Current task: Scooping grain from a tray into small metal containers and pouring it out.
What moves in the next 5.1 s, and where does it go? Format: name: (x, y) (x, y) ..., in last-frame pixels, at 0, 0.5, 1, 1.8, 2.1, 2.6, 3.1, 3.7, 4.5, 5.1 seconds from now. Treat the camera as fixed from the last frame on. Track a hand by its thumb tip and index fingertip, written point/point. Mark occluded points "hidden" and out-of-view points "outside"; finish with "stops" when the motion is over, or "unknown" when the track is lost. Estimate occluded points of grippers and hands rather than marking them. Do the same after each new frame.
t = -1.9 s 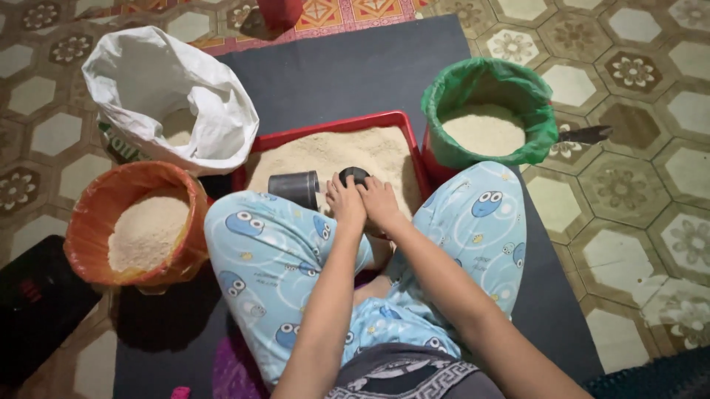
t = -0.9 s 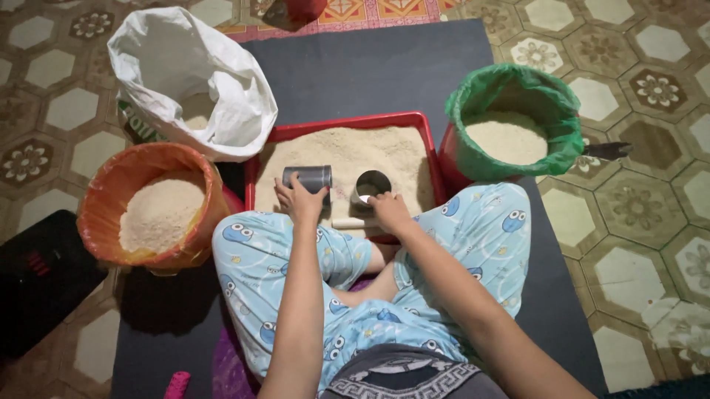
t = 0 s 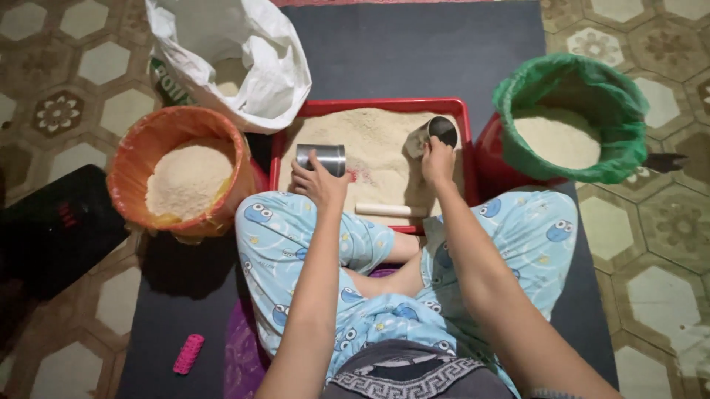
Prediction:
larger dark gray metal can: (321, 160) (329, 159) (346, 162) (374, 152) (377, 151) (378, 151) (378, 150) (328, 154) (331, 164) (331, 165)
smaller shiny metal can: (433, 136) (414, 156) (399, 165) (397, 170) (398, 170) (399, 171) (398, 170) (386, 172) stops
left hand: (350, 171)/(312, 150) (356, 174)/(322, 149) (361, 170)/(324, 152) (384, 188)/(364, 149) (385, 188)/(370, 151) (383, 188)/(371, 152) (384, 187)/(369, 150) (352, 164)/(309, 150) (357, 172)/(323, 156) (357, 174)/(323, 156)
right hand: (425, 146)/(428, 150) (413, 163)/(413, 162) (408, 164)/(406, 161) (388, 188)/(386, 189) (389, 191)/(388, 191) (389, 191)/(389, 191) (389, 191)/(388, 189) (386, 196)/(383, 188) (387, 217)/(383, 204) (396, 208)/(392, 203)

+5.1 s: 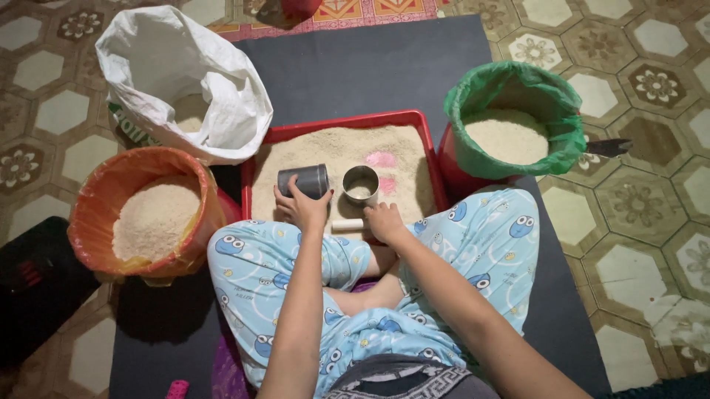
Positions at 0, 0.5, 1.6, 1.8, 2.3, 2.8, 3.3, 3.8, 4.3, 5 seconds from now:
smaller shiny metal can: (359, 185) (359, 185) (358, 185) (327, 174) (174, 188) (145, 200) (144, 202) (330, 175) (358, 189) (359, 191)
white leveling stick: (355, 224) (369, 177) (365, 214) (363, 223) (361, 222) (360, 222) (361, 222) (361, 222) (359, 227) (352, 224)
left hand: (332, 190)/(296, 176) (329, 190)/(292, 175) (360, 205)/(350, 197) (341, 181)/(315, 185) (134, 200)/(139, 182) (109, 219)/(123, 195) (107, 227)/(118, 206) (334, 180)/(318, 187) (357, 199)/(348, 185) (328, 192)/(290, 175)
right hand: (375, 219)/(370, 215) (380, 186)/(384, 175) (378, 217)/(377, 218) (375, 217)/(371, 215) (368, 217)/(374, 216) (373, 218)/(372, 216) (373, 216)/(374, 217) (369, 220)/(369, 219) (368, 229)/(368, 218) (371, 214)/(362, 202)

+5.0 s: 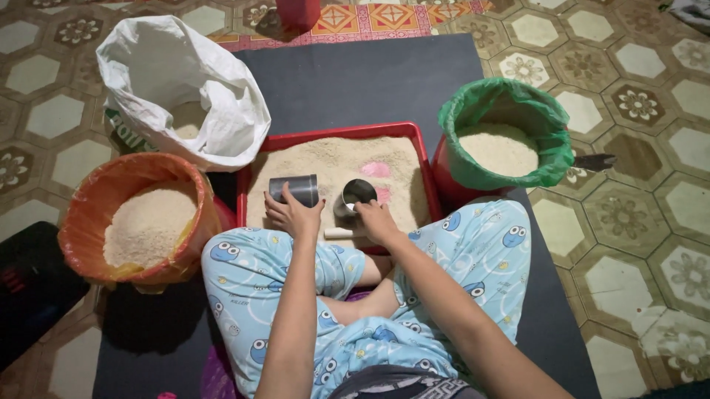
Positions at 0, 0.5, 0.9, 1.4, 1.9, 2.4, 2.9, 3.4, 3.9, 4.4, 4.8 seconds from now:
larger dark gray metal can: (294, 192) (299, 191) (311, 186) (277, 176) (297, 191) (307, 182) (303, 176) (330, 174) (304, 178) (297, 200) (295, 198)
smaller shiny metal can: (355, 199) (357, 201) (358, 198) (393, 174) (370, 187) (390, 172) (356, 190) (364, 191) (359, 195) stops
white leveling stick: (347, 233) (347, 233) (347, 233) (347, 233) (347, 233) (347, 233) (347, 233) (347, 233) (349, 224) (358, 194) (353, 191)
left hand: (324, 200)/(286, 182) (331, 201)/(291, 182) (334, 206)/(310, 177) (309, 191)/(285, 170) (329, 202)/(293, 179) (306, 182)/(280, 193) (331, 188)/(291, 173) (356, 201)/(330, 179) (337, 195)/(306, 177) (328, 207)/(297, 190) (324, 195)/(297, 186)
right hand: (366, 222)/(357, 210) (358, 227)/(357, 214) (359, 223)/(356, 210) (385, 187)/(386, 183) (372, 189)/(374, 183) (389, 176)/(391, 170) (353, 210)/(354, 202) (370, 232)/(365, 221) (372, 230)/(366, 216) (383, 200)/(384, 187) (370, 199)/(371, 186)

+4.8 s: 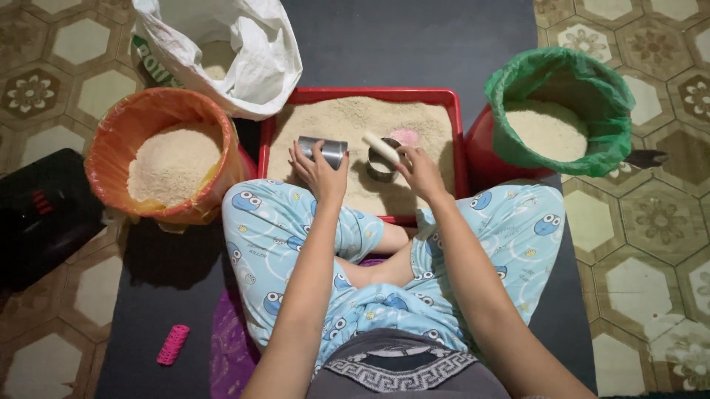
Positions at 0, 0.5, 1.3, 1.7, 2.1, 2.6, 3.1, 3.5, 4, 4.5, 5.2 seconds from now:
larger dark gray metal can: (322, 153) (319, 154) (319, 154) (319, 154) (319, 154) (319, 154) (319, 154) (317, 144) (317, 143) (320, 141) (346, 148)
smaller shiny metal can: (384, 161) (387, 158) (369, 155) (286, 131) (158, 138) (177, 128) (373, 150) (368, 157) (369, 129) (420, 147) (397, 156)
white leveling stick: (387, 152) (378, 192) (378, 192) (378, 192) (365, 185) (367, 200) (371, 204) stops
left hand: (348, 155)/(322, 142) (366, 161)/(361, 154) (387, 182)/(360, 128) (314, 135)/(255, 122) (123, 149)/(151, 131) (134, 145)/(164, 123) (373, 174)/(364, 165) (346, 161)/(312, 129) (348, 156)/(314, 133) (349, 163)/(315, 131) (362, 159)/(325, 138)
right hand: (394, 165)/(397, 152) (386, 183)/(392, 167) (378, 172)/(385, 159) (370, 170)/(376, 160) (375, 195)/(379, 184) (379, 206)/(376, 197) (400, 167)/(400, 158) (374, 187)/(365, 173) (372, 145)/(365, 146) (413, 160)/(415, 160) (403, 154)/(407, 151)

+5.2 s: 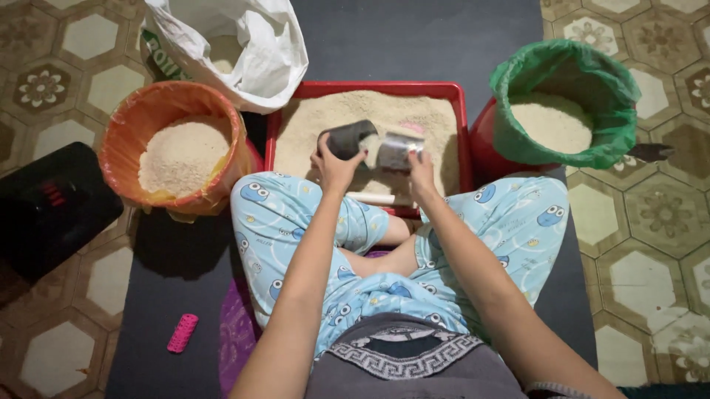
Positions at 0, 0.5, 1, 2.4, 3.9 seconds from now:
larger dark gray metal can: (351, 141) (350, 134) (370, 134) (320, 148) (320, 148)
smaller shiny metal can: (401, 151) (386, 156) (392, 159) (386, 157) (226, 130)
white leveling stick: (379, 198) (379, 198) (379, 198) (386, 158) (372, 194)
left hand: (366, 154)/(329, 133) (371, 157)/(326, 129) (383, 171)/(362, 134) (366, 152)/(360, 147) (178, 138)/(200, 126)
right hand: (407, 149)/(411, 146) (385, 189)/(384, 173) (391, 187)/(390, 177) (395, 175)/(398, 159) (388, 201)/(391, 192)

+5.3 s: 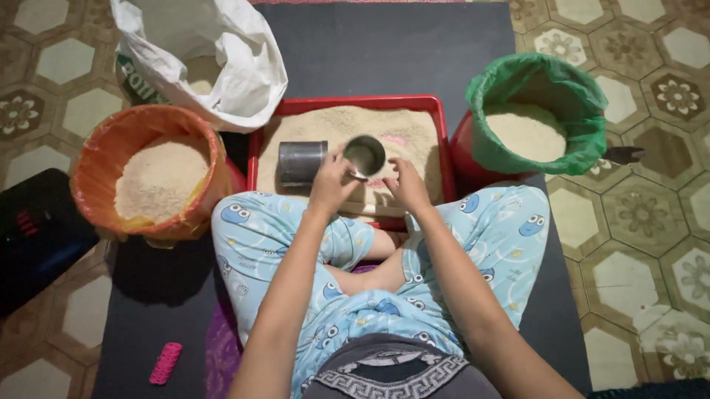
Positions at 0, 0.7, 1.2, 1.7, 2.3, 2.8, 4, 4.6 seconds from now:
larger dark gray metal can: (302, 162) (303, 156) (304, 150) (339, 148) (337, 152) (317, 137) (349, 136) (308, 156)
smaller shiny metal can: (362, 157) (366, 173) (385, 163) (395, 161) (389, 159) (401, 149) (368, 168) (362, 169)
white leveling stick: (372, 209) (372, 209) (372, 209) (372, 209) (372, 209) (372, 209) (372, 209) (367, 158)
left hand: (360, 182)/(351, 172) (335, 170)/(293, 143) (333, 165)/(295, 136) (352, 178)/(338, 138) (360, 170)/(325, 140) (319, 141)/(290, 148) (358, 174)/(349, 140) (339, 167)/(299, 142)
right hand: (384, 180)/(389, 159) (372, 192)/(364, 189) (380, 188)/(378, 179) (383, 175)/(387, 172) (392, 155)/(396, 159) (394, 172)/(393, 161) (373, 207)/(371, 192) (383, 174)/(383, 158)

